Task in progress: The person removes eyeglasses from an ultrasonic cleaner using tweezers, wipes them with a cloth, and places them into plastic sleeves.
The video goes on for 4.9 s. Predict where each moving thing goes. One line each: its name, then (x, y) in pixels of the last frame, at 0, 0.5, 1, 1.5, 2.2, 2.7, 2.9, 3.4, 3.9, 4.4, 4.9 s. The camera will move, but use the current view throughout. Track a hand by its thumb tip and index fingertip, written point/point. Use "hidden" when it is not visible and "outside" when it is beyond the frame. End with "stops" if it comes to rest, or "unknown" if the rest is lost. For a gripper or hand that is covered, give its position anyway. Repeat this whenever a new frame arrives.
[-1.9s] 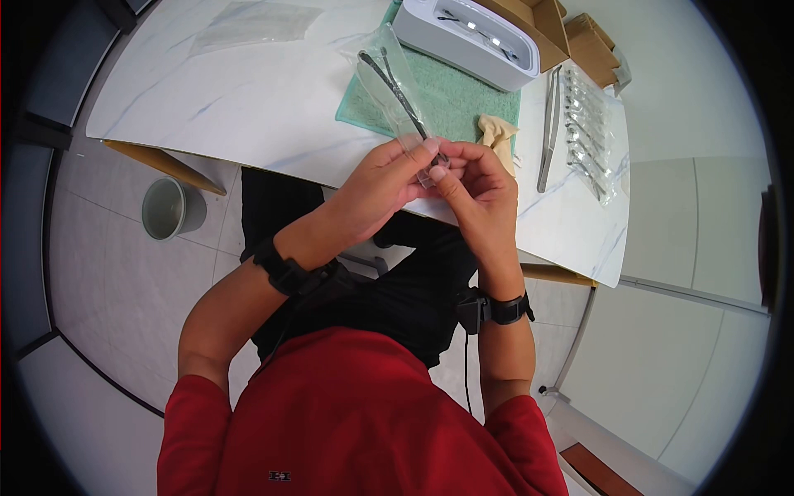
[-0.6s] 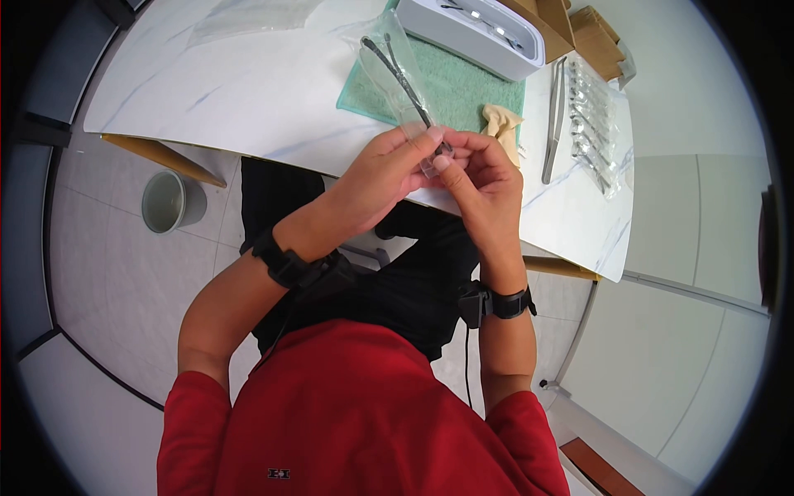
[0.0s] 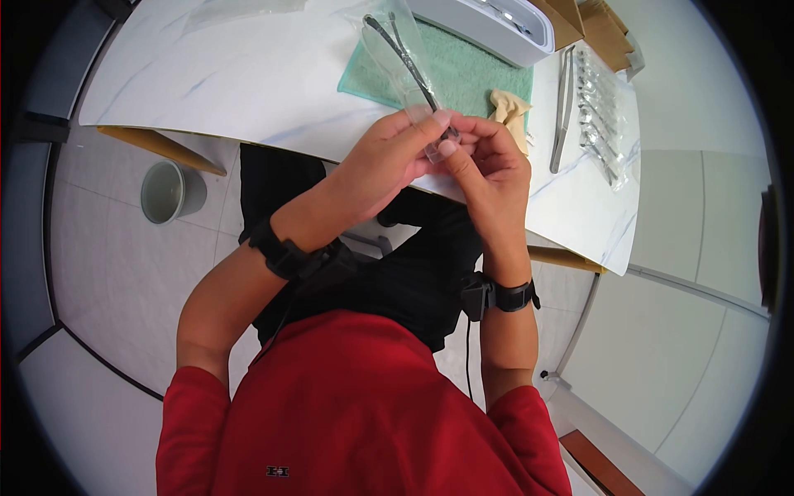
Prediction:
black eyeglasses in clear plastic sleeve: (409, 68) (411, 69) (419, 80) (421, 84) (421, 86) (421, 86) (422, 87) (425, 89) (426, 92) (428, 94) (429, 102)

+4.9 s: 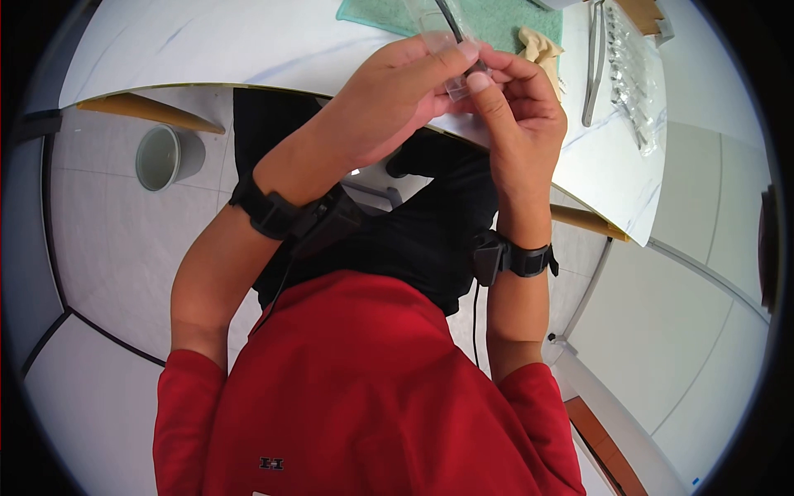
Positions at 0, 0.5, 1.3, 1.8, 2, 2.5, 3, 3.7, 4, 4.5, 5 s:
black eyeglasses in clear plastic sleeve: (452, 27) (455, 38) (460, 55) (461, 63) (461, 67) (464, 74) (462, 77) stops

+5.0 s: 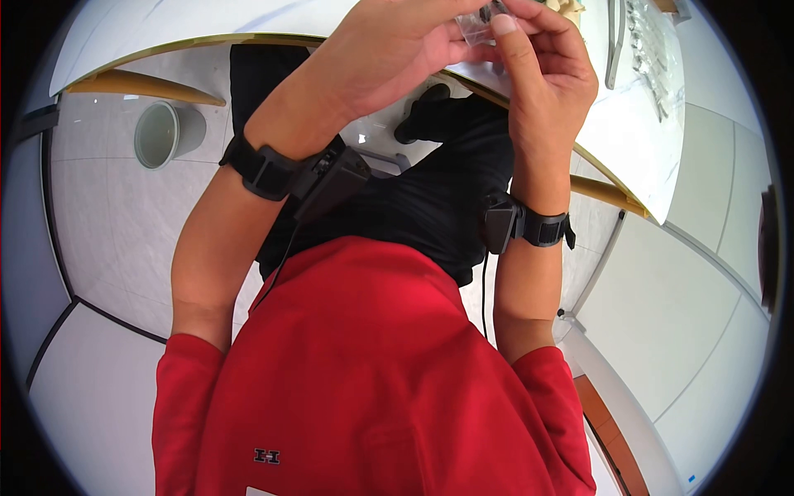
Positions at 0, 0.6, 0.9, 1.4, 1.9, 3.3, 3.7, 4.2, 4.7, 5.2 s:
black eyeglasses in clear plastic sleeve: (478, 22) (476, 26) (476, 26) (475, 27) (471, 30) (463, 34) (463, 33) (465, 33) (464, 36) (464, 40)
right hand: (501, 21)/(504, 4) (503, 21)/(505, 5) (501, 23)/(506, 5) (500, 23)/(505, 5) (495, 26)/(504, 4) (489, 29)/(498, 4) stops

